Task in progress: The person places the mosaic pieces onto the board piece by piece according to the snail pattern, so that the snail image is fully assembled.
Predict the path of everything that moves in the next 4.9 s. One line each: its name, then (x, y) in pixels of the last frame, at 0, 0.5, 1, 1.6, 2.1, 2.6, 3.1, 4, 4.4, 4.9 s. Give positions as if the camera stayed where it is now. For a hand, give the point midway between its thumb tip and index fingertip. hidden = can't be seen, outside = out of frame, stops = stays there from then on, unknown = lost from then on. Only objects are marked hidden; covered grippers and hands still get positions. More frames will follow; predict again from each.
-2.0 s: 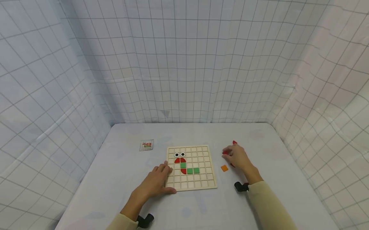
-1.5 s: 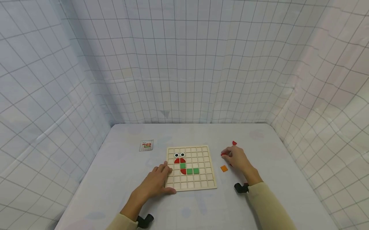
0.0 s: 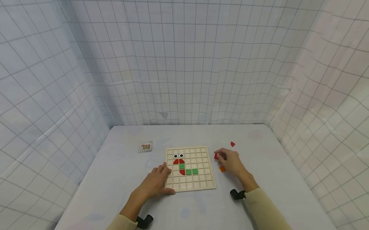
red quarter-circle tile: (216, 157) (210, 162) (204, 166) (201, 169) stops
right hand: (210, 155) (203, 161) (197, 165) (194, 168) (194, 170) (195, 171) (198, 173) (214, 161) (222, 159) (223, 159)

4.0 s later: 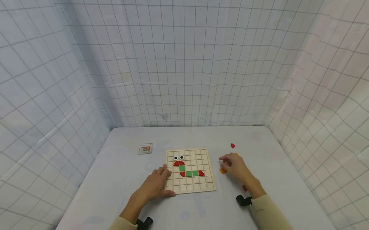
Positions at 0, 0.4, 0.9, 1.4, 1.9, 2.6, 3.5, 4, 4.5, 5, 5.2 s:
red quarter-circle tile: (228, 160) (228, 160) (228, 159) (224, 162) (223, 161) (222, 158) (208, 157) (195, 160) (189, 161) stops
right hand: (214, 163) (223, 161) (223, 160) (221, 162) (215, 162) (214, 159) (203, 156) (190, 158) (183, 159) (182, 160) (182, 162)

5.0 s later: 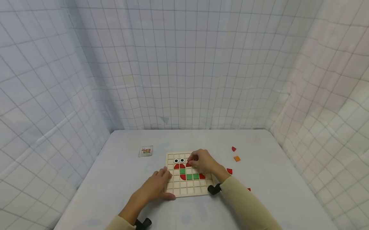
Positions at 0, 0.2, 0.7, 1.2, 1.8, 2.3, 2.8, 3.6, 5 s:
red quarter-circle tile: (230, 171) (230, 171) (230, 171) hidden hidden (230, 171) (230, 170) (229, 168) (198, 168)
right hand: (183, 163) (182, 165) (183, 169) (195, 166) (214, 169) (221, 173) (223, 172) (222, 170) (193, 169)

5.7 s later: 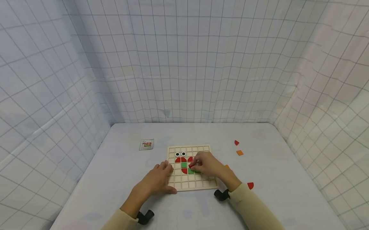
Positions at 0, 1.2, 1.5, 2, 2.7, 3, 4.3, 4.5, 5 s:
orange square tile: (227, 167) (227, 167) (227, 167) (227, 167) (227, 167) (226, 168) (216, 162) (212, 162) (201, 161)
right hand: (185, 168) (183, 165) (184, 165) (197, 161) (217, 167) (218, 169) (211, 163) (206, 163) (196, 161)

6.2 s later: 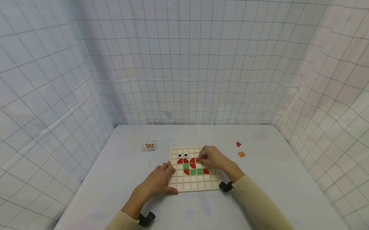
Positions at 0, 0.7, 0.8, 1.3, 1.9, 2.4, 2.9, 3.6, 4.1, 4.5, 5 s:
orange square tile: (242, 154) (242, 154) (242, 154) (242, 154) (242, 154) (239, 155) (234, 157) (215, 160) (203, 165) stops
right hand: (192, 162) (199, 158) (201, 158) (217, 154) (231, 154) (232, 156) (227, 157) (209, 160) (196, 166) stops

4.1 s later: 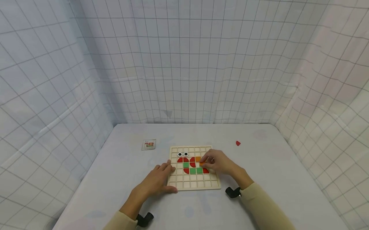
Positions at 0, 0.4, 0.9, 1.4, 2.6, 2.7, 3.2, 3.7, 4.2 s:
right hand: (196, 165) (196, 166) (197, 166) (196, 165) (193, 166) (193, 166) (194, 165) (200, 158) (214, 151)

